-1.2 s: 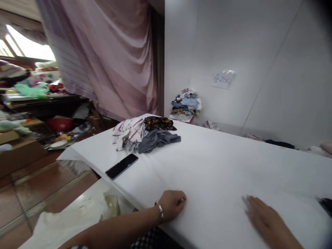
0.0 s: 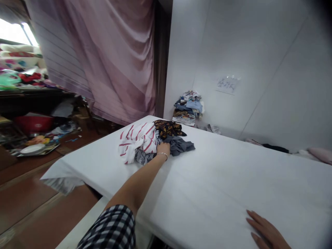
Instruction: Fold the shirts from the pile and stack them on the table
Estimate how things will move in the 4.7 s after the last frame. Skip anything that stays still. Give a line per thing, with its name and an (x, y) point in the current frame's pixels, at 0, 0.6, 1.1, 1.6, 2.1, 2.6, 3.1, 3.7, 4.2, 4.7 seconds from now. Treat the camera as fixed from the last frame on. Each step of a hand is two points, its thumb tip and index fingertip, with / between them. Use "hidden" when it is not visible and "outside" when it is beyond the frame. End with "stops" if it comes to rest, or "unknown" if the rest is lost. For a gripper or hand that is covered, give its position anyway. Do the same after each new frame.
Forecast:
gray long-sleeved shirt: (178, 145) (228, 190) (226, 192) (231, 192) (257, 220) (261, 223) (300, 216) (280, 226) (260, 232) (250, 204)
left hand: (167, 148)/(169, 147) (225, 222)/(231, 224) (199, 200)/(194, 181) (219, 213)/(221, 198) (216, 212)/(216, 200) (246, 230)/(242, 203) (224, 205)/(221, 190) (236, 202)/(235, 204) (200, 190)/(200, 187) (218, 203)/(212, 188)
right hand: (255, 241)/(247, 220) (254, 232)/(247, 222) (245, 223)/(241, 200) (219, 212)/(213, 198) outside/(292, 236) outside/(257, 231) unknown

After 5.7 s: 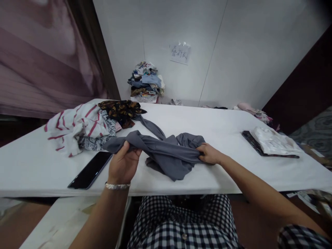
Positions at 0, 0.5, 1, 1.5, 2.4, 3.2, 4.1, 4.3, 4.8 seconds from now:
gray long-sleeved shirt: (171, 154) (182, 123) (189, 123) (185, 145) (193, 143) (192, 148) (211, 119) (205, 112) (210, 92)
left hand: (127, 139)/(129, 134) (134, 108)/(136, 102) (146, 74)/(142, 69) (167, 140)/(166, 137) (186, 159)/(189, 151) (181, 133)/(186, 129) unknown
right hand: (201, 156)/(197, 156) (233, 115)/(228, 108) (233, 119)/(228, 120) (223, 150)/(222, 144) (192, 175)/(192, 155) (199, 147)/(207, 127) (234, 85)/(229, 88) (224, 74)/(220, 77) (256, 82)/(243, 82)

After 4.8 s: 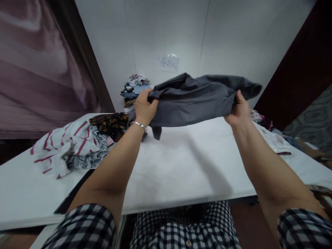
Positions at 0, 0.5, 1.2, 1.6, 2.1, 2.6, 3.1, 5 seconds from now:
gray long-sleeved shirt: (195, 100) (181, 140) (188, 148) (191, 148) (189, 141) (189, 142) (190, 142) (180, 144)
left hand: (158, 101)/(155, 93) (165, 156)/(165, 149) (185, 181)/(185, 179) (171, 178)/(173, 167) (169, 133)/(170, 128) (163, 148)/(158, 152) (163, 152)/(164, 153) unknown
right hand: (235, 89)/(224, 89) (213, 145)/(215, 142) (236, 152)/(234, 149) (204, 187)/(195, 171) (214, 144)/(213, 140) (234, 159)/(236, 156) (231, 153)/(229, 152) (223, 145)/(224, 144)

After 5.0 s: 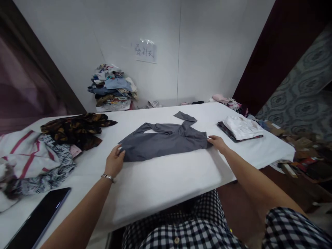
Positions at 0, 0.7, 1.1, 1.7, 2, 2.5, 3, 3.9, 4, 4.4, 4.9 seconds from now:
gray long-sleeved shirt: (166, 142) (174, 153) (174, 155) (174, 155) (172, 156) (170, 156) (172, 158) (172, 155) (171, 154) (172, 154) (173, 152)
right hand: (207, 138)/(208, 137) (215, 147)/(216, 148) (218, 155)/(219, 157) (221, 157)/(222, 159) (206, 155)/(203, 148) (198, 166)/(194, 158) (198, 129)/(198, 128) (173, 136)/(169, 134) (173, 155)/(164, 150) (207, 156)/(200, 151) (209, 156)/(204, 154)

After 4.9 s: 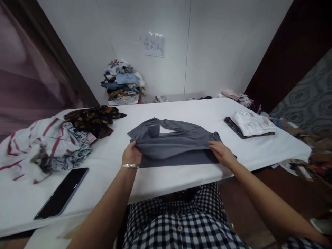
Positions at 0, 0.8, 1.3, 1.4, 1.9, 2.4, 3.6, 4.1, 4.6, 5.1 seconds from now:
right hand: (212, 149)/(207, 148) (220, 155)/(214, 152) (220, 156)/(216, 152) (219, 158)/(214, 155) (218, 151)/(211, 150) (206, 140)/(205, 143) (223, 154)/(215, 152) (220, 146)/(213, 140) (224, 154)/(216, 147) (223, 154)/(218, 148)

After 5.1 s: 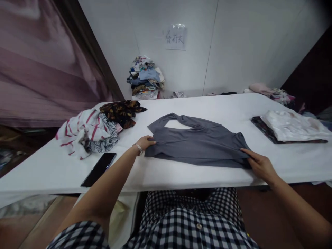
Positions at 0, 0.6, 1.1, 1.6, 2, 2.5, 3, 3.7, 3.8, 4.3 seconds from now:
left hand: (156, 141)/(154, 140) (215, 159)/(215, 153) (218, 143)/(220, 144) (220, 151)/(220, 152) (216, 161)/(215, 160) (212, 156)/(213, 157) (209, 160)/(214, 155) (174, 150)/(173, 141) (177, 151)/(176, 142) (178, 154)/(177, 144)
right hand: (247, 158)/(240, 150) (246, 155)/(238, 148) (242, 164)/(234, 158) (219, 157)/(219, 149) (232, 168)/(227, 163) (251, 160)/(241, 157) (245, 161)/(240, 151) (224, 159)/(224, 147) (221, 159)/(220, 146) (223, 162)/(220, 150)

